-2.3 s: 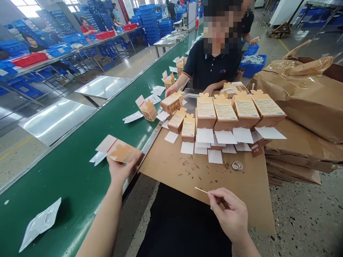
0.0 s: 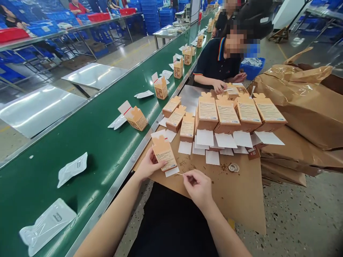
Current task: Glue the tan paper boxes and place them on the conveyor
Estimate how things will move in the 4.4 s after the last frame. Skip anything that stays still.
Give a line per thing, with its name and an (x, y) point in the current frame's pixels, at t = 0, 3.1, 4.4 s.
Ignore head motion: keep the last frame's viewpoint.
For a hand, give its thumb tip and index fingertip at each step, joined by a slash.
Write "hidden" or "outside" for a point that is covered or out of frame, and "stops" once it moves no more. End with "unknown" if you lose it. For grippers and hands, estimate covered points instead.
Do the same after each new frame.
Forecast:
thin glue swab: (181, 174) (263, 187) (180, 167)
tan paper box: (164, 152) (163, 81) (163, 81)
tan paper box: (171, 106) (160, 90) (170, 148)
left hand: (167, 161)/(162, 148) (162, 97)/(153, 94) (178, 159)/(169, 147)
right hand: (187, 176)/(184, 182) (275, 195)/(272, 196) (183, 167)/(182, 174)

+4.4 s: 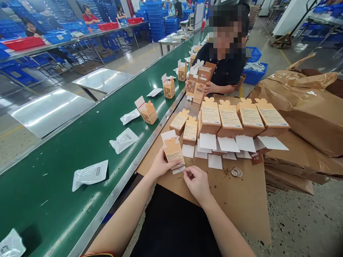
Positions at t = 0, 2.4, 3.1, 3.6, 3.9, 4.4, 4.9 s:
thin glue swab: (182, 170) (251, 186) (242, 176) (182, 168) (186, 170) (204, 182) (209, 188)
tan paper box: (173, 151) (143, 122) stops
tan paper box: (180, 121) (179, 120) (171, 148) (170, 151) (170, 151) (176, 159) (115, 146)
left hand: (180, 161)/(172, 149) (178, 121)/(174, 124) (174, 157)/(169, 147) (175, 160)/(170, 146) (175, 163)/(171, 150) (177, 169)/(174, 157) (130, 152)/(116, 146)
right hand: (185, 170)/(184, 177) (261, 192)/(258, 196) (244, 176)/(243, 180) (184, 170)/(182, 175) (191, 171)/(189, 177) (211, 185)/(208, 191) (217, 192)/(215, 197)

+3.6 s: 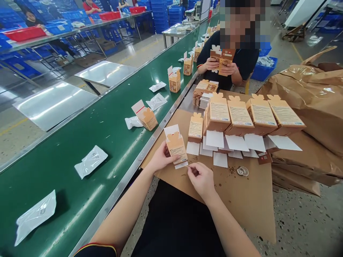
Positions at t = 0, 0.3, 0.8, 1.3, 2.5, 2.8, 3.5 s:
thin glue swab: (187, 166) (192, 168) (211, 181) (216, 187) (259, 201) (267, 188) (211, 178)
tan paper box: (176, 148) (177, 149) (183, 157) (119, 142) (149, 127) stops
tan paper box: hidden hidden hidden hidden (186, 113) (182, 115) (180, 148)
left hand: (180, 157)/(175, 143) (180, 160)/(176, 147) (181, 166)/(178, 154) (134, 147)/(120, 141) unknown
right hand: (189, 167)/(187, 172) (197, 169)/(194, 175) (218, 184)/(214, 190) (224, 192)/(222, 196) (271, 210)/(268, 213) (278, 196)/(272, 199) (220, 180)/(217, 184)

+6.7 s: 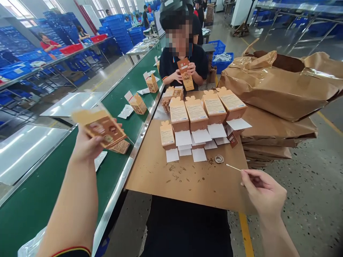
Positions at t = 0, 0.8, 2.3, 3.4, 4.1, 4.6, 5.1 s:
thin glue swab: (234, 168) (224, 162) (197, 177) (189, 179) (217, 176) (225, 160) (201, 170)
tan paper box: (102, 128) (164, 158) (169, 164) (94, 164) (103, 146) stops
tan paper box: hidden (151, 129) (151, 129) (151, 129) (152, 128) (126, 139) (152, 160)
left hand: (107, 135)/(103, 120) (170, 163)/(162, 151) (177, 174)/(169, 158) (117, 166)/(99, 162) (146, 129)/(142, 127) (130, 144)/(127, 141) (160, 165)/(157, 159)
right hand: (241, 169)/(241, 174) (226, 163)/(225, 166) (204, 179)/(202, 185) (194, 180)/(196, 184) (224, 180)/(225, 184) (228, 160)/(227, 164) (207, 172)/(205, 174)

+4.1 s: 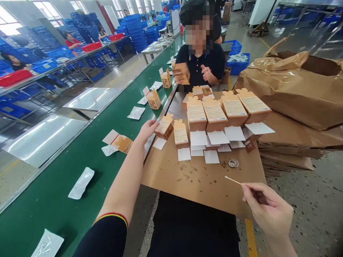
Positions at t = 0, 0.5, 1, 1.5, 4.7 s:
thin glue swab: (234, 181) (240, 165) (215, 173) (183, 176) (247, 170)
tan paper box: (165, 126) (141, 134) (164, 157) (165, 158) hidden
left hand: (159, 126)/(156, 124) (145, 140)/(142, 137) (173, 163)/(168, 157) (175, 166)/(167, 158) unknown
right hand: (242, 185)/(242, 190) (244, 165)/(242, 169) (222, 175)/(219, 177) (185, 178)/(183, 183) (254, 172)/(253, 178)

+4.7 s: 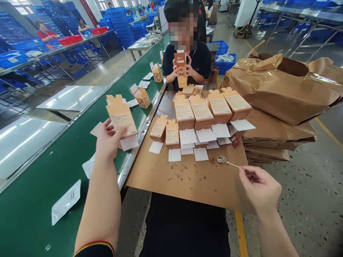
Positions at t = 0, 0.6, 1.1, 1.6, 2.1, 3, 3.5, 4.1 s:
thin glue swab: (233, 165) (215, 166) (178, 176) (192, 179) (199, 183) (204, 175) (225, 168) (228, 160)
tan paper box: hidden (159, 158) (158, 158) (163, 166) (169, 170) (96, 158) (104, 142) (104, 142)
tan paper box: hidden hidden hidden (150, 122) (150, 122) (150, 122) (150, 121) (129, 141)
right hand: (240, 167)/(239, 172) (219, 168)/(218, 171) (180, 177)/(178, 183) (199, 180)/(197, 186) (207, 184)/(205, 191) (210, 176)/(212, 181) (231, 170)/(231, 174) (231, 160)/(231, 164)

